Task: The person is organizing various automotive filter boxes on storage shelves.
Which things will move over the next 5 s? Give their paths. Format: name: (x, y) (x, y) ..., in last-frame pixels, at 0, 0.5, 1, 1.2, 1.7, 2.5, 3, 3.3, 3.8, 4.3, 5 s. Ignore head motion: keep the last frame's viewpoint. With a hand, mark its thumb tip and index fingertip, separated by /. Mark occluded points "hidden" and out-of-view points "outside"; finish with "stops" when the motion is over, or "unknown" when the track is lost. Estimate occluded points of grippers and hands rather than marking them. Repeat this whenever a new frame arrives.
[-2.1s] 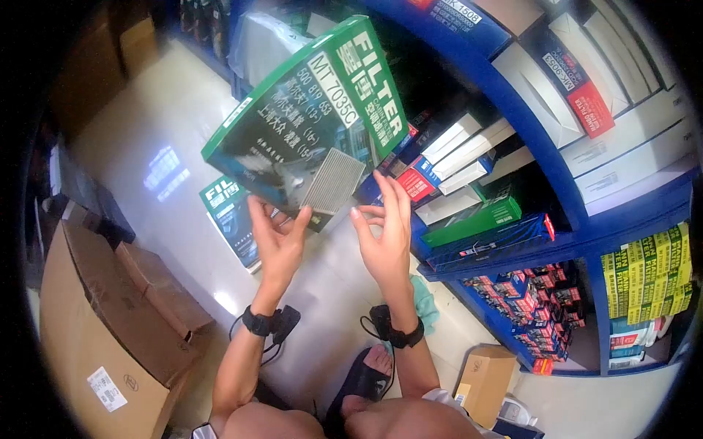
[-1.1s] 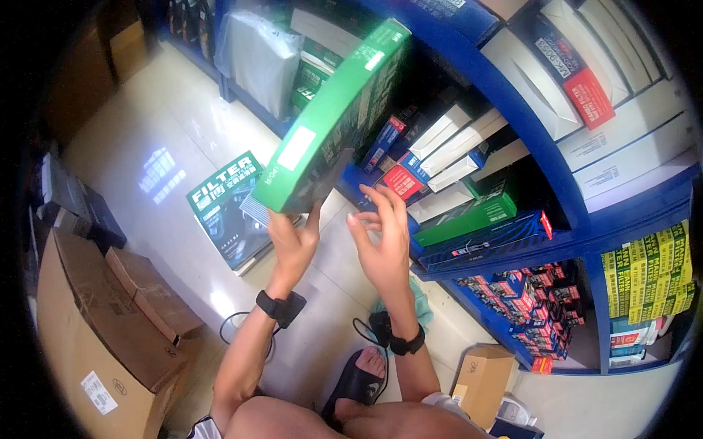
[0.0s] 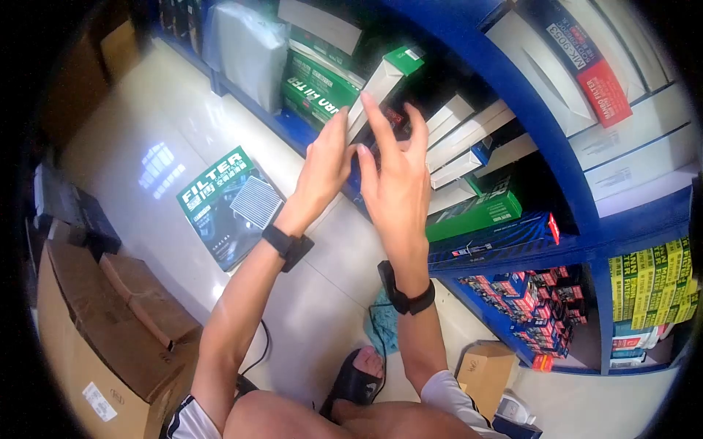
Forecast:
green filter box with MT 7035C label: (382, 90) (389, 79) (398, 72) (401, 70) (380, 81) stops
green cabin filter box: (234, 209) (234, 209) (234, 209) (234, 209) (234, 209) (237, 210) (239, 217) (242, 215) (278, 180) (381, 162) (423, 152)
left hand: (350, 144)/(345, 106) (359, 148)/(354, 110) (371, 161)/(376, 115) (369, 156)/(378, 116) (310, 186)/(308, 148) (221, 255)/(214, 252) (225, 251)/(223, 257) (233, 244)/(226, 248) (256, 232)/(252, 220) (329, 227)/(315, 188) (363, 230)/(366, 186)
right hand: (368, 146)/(377, 94) (362, 119)/(371, 81) (371, 106)/(384, 74) (373, 110)/(383, 75) (342, 134)/(348, 107) (281, 220)/(289, 211) (282, 248)/(271, 225) (279, 254)/(271, 230) (294, 250)/(304, 227) (360, 233)/(383, 230) (384, 207)/(411, 209)

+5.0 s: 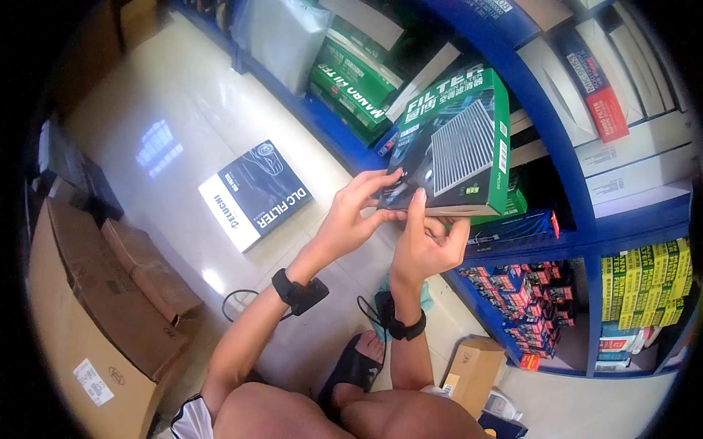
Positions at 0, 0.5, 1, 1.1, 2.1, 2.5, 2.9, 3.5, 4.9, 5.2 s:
green cabin filter box: (450, 146) (447, 156) (453, 169) (444, 163) (427, 127) (418, 118) (436, 118) (426, 88) (432, 78) (432, 78)
left hand: (392, 210)/(399, 170) (375, 204)/(392, 174) (368, 200)/(387, 178) (369, 201)/(385, 178) (367, 182)/(378, 162) (362, 183)/(368, 158) (378, 174)/(380, 138) (381, 150)/(377, 105) (393, 144)/(387, 94) (390, 144)/(391, 96)
right hand: (419, 189)/(441, 193) (402, 195)/(428, 197) (381, 210)/(425, 202) (385, 204)/(412, 200) (365, 180)/(389, 176) (350, 169)/(371, 166) (371, 145)/(398, 158) (381, 101)/(404, 127) (393, 95)/(457, 79) (393, 94)/(436, 84)

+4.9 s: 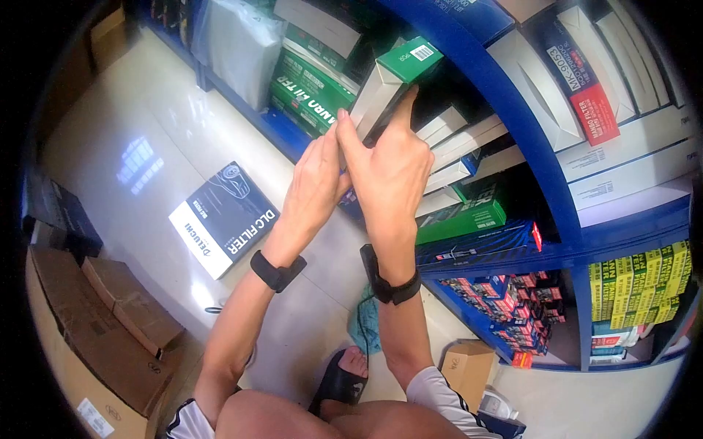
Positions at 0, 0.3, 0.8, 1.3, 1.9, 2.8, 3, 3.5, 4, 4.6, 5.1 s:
green cabin filter box: (389, 88) (389, 87) (357, 99) (374, 124) (370, 168) (321, 206) (299, 207) (323, 173) (353, 157) (407, 174) (391, 162)
left hand: (352, 163)/(340, 111) (349, 163)/(344, 112) (330, 178)/(320, 141) (324, 205)/(319, 169) (321, 240)/(335, 193) (281, 206)/(276, 177) (286, 197)/(270, 172) (288, 177)/(270, 152) (327, 175)/(311, 124) (361, 162)/(377, 112) (357, 150)/(372, 114)
right hand: (343, 113)/(417, 86) (343, 112)/(394, 94) (299, 146)/(371, 115) (310, 181)/(378, 147) (335, 239)/(362, 225) (316, 269)/(342, 223) (321, 271)/(344, 226) (341, 254)/(361, 199) (330, 236)/(359, 198) (324, 236)/(333, 226) (318, 205)/(334, 200)

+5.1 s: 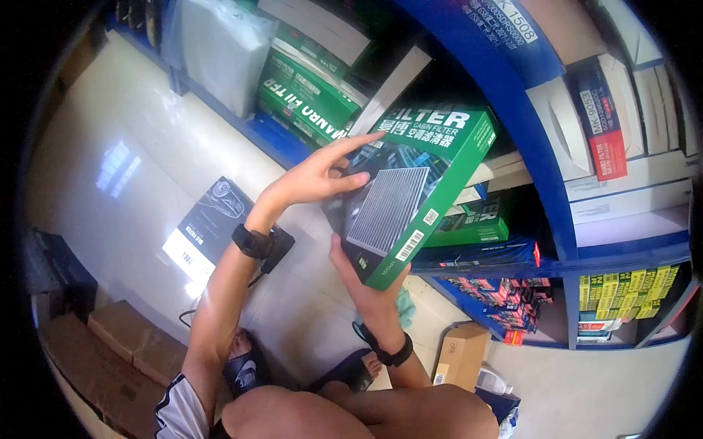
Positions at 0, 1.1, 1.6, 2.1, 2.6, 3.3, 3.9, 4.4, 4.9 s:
green cabin filter box: (406, 192) (418, 125) (422, 124) (429, 140) (422, 168) (414, 161) (411, 173) (413, 179) (410, 196)
left hand: (369, 178)/(380, 132) (368, 163)/(385, 126) (370, 161)/(385, 122) (370, 186)/(385, 142) (348, 209)/(371, 155) (346, 215)/(362, 168) (341, 238)/(354, 186) (344, 238)/(358, 193) (342, 233)/(363, 169)
right hand: (333, 241)/(349, 234) (378, 131)/(397, 140) (381, 128)/(401, 136) (382, 162)/(397, 168) (361, 216)/(381, 212) (330, 221)/(367, 212) (341, 232)/(362, 230) (339, 241)/(371, 235) (339, 254)/(371, 254)

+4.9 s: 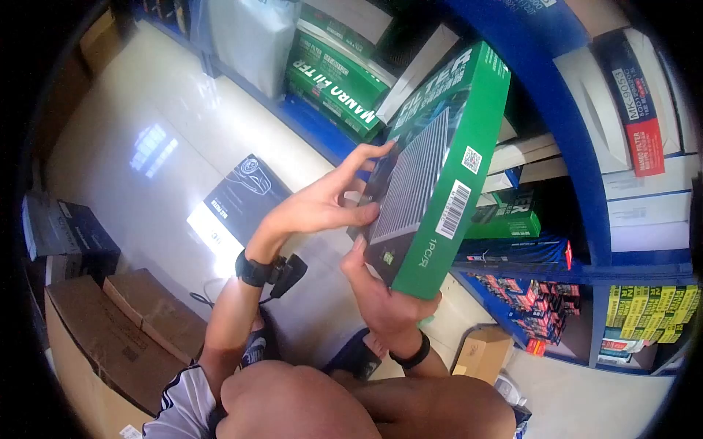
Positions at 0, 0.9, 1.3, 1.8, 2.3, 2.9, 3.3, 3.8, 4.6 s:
green cabin filter box: (434, 176) (394, 207) (389, 196) (396, 220) (402, 225) (423, 205) (388, 216) (389, 214) (382, 226)
left hand: (361, 212)/(387, 146) (353, 224)/(368, 143) (361, 190)/(348, 137) (355, 149)/(355, 142) (370, 143)/(370, 132) (375, 173)/(364, 152) (343, 171)/(340, 171) (348, 172)/(343, 168) (357, 151)/(345, 122)
right hand: (353, 231)/(386, 233) (330, 314)/(344, 292) (354, 275)/(372, 263) (368, 309)/(373, 285) (385, 295)/(393, 283) (393, 283)/(421, 258) (372, 281)/(389, 265) (368, 284)/(387, 266) (368, 290)/(389, 274)

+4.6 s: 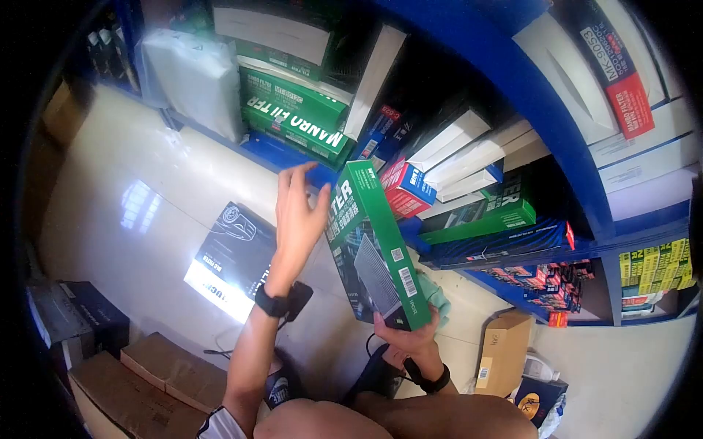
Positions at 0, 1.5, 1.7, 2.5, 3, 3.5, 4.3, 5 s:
green cabin filter box: (373, 247) (376, 249) (381, 251) (372, 267) (365, 261) (363, 259) (368, 251) (366, 247)
left hand: (331, 177)/(312, 150) (338, 162)/(295, 120) (340, 163)/(295, 118) (326, 193)/(329, 202) (333, 196)/(332, 200) (324, 194)/(324, 195) (325, 182)/(329, 183) (334, 203)/(332, 188)
right hand: (373, 313)/(390, 293) (376, 306)/(386, 292) (383, 310)/(393, 296) (382, 325)/(390, 308) (376, 315)/(384, 301) (371, 314)/(380, 301) (368, 309)/(381, 296) (360, 305)/(374, 296)

